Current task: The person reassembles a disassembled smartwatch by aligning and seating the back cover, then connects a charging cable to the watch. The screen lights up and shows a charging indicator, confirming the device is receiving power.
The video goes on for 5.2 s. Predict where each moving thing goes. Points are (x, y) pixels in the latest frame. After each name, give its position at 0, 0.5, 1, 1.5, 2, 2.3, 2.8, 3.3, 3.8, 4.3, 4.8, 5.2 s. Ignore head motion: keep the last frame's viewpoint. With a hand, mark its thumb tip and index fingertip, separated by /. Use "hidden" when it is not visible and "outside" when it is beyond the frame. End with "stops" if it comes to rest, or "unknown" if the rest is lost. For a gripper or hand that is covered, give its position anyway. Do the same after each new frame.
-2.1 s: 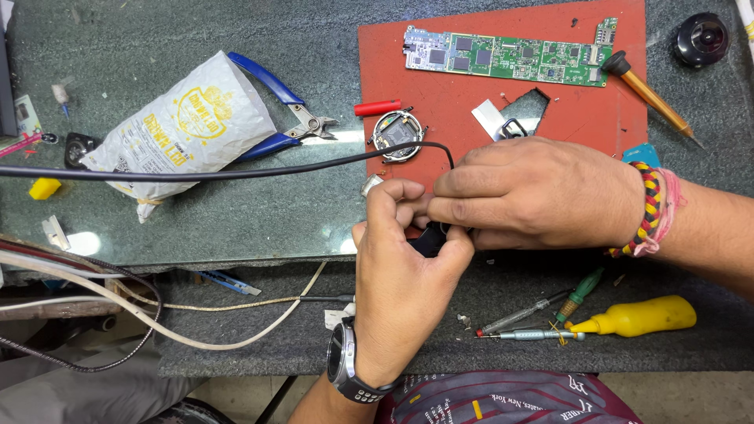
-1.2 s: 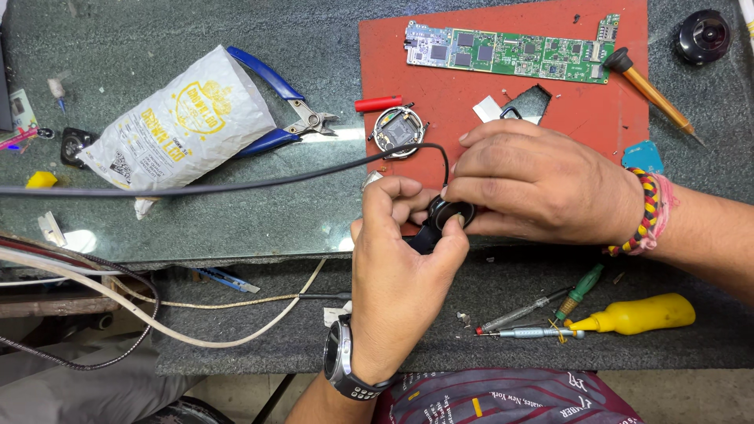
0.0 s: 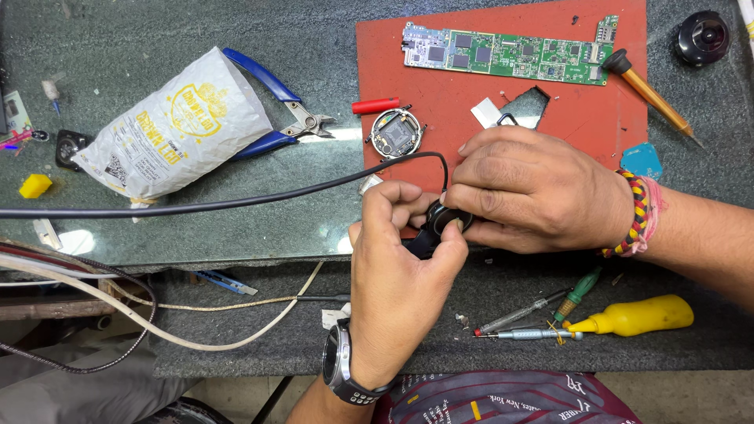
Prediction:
black charging cable: (236, 204) (232, 209) (233, 206) (231, 215) (230, 218) (229, 220) (229, 275) (234, 267) (237, 245) stops
left hand: (455, 227)/(414, 190) (455, 229)/(414, 189) (455, 227)/(414, 191) (457, 233)/(414, 194) (462, 233)/(420, 195) (462, 233)/(420, 195) (461, 232)/(422, 200) (453, 247)/(421, 178) (451, 241)/(420, 179) stops
right hand: (459, 229)/(448, 196) (461, 230)/(446, 197) (463, 232)/(445, 196) (506, 204)/(486, 145) (512, 184)/(494, 148) (492, 239)/(469, 200) (469, 236)/(453, 206) stops

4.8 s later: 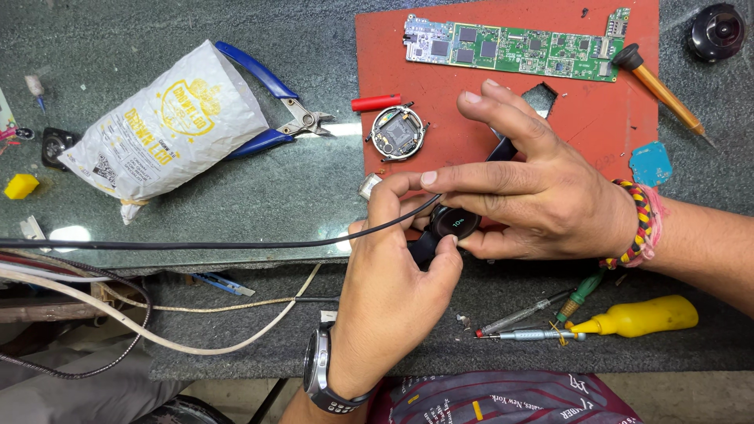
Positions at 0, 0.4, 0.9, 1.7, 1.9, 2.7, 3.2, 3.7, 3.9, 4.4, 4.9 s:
black smartwatch with strap: (455, 221) (454, 220) (454, 219) (454, 219) (452, 221) (451, 220) (449, 214) (452, 211) (450, 209) (450, 202) (433, 192)
black charging cable: (236, 245) (236, 244) (237, 238) (238, 235) (237, 232) (235, 251) (234, 231) (238, 218) (234, 215) (231, 213) (220, 160)
left hand: (452, 240)/(417, 177) (451, 239)/(418, 178) (450, 238)/(419, 179) (451, 240)/(422, 179) (451, 239)/(422, 178) (449, 240)/(417, 169) (447, 235)/(409, 159) (449, 235)/(409, 157) (449, 234)/(409, 161) (452, 231)/(403, 159) (444, 225)/(395, 163)

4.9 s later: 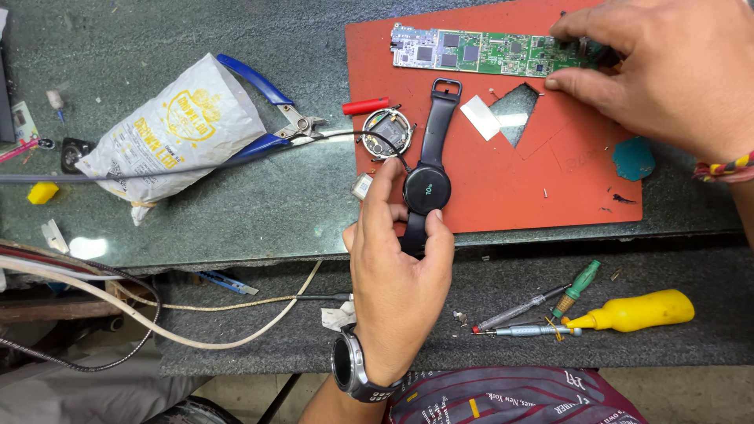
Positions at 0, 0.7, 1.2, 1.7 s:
black charging cable: (224, 164) (233, 152) (231, 146) (226, 147)
left hand: (438, 221)/(389, 162) (434, 231)/(389, 180) (431, 231)/(389, 182) (426, 232)/(394, 188)
right hand: (549, 84)/(563, 32) (613, 146)/(610, 117) (593, 143)/(609, 134) (559, 204)/(553, 185)

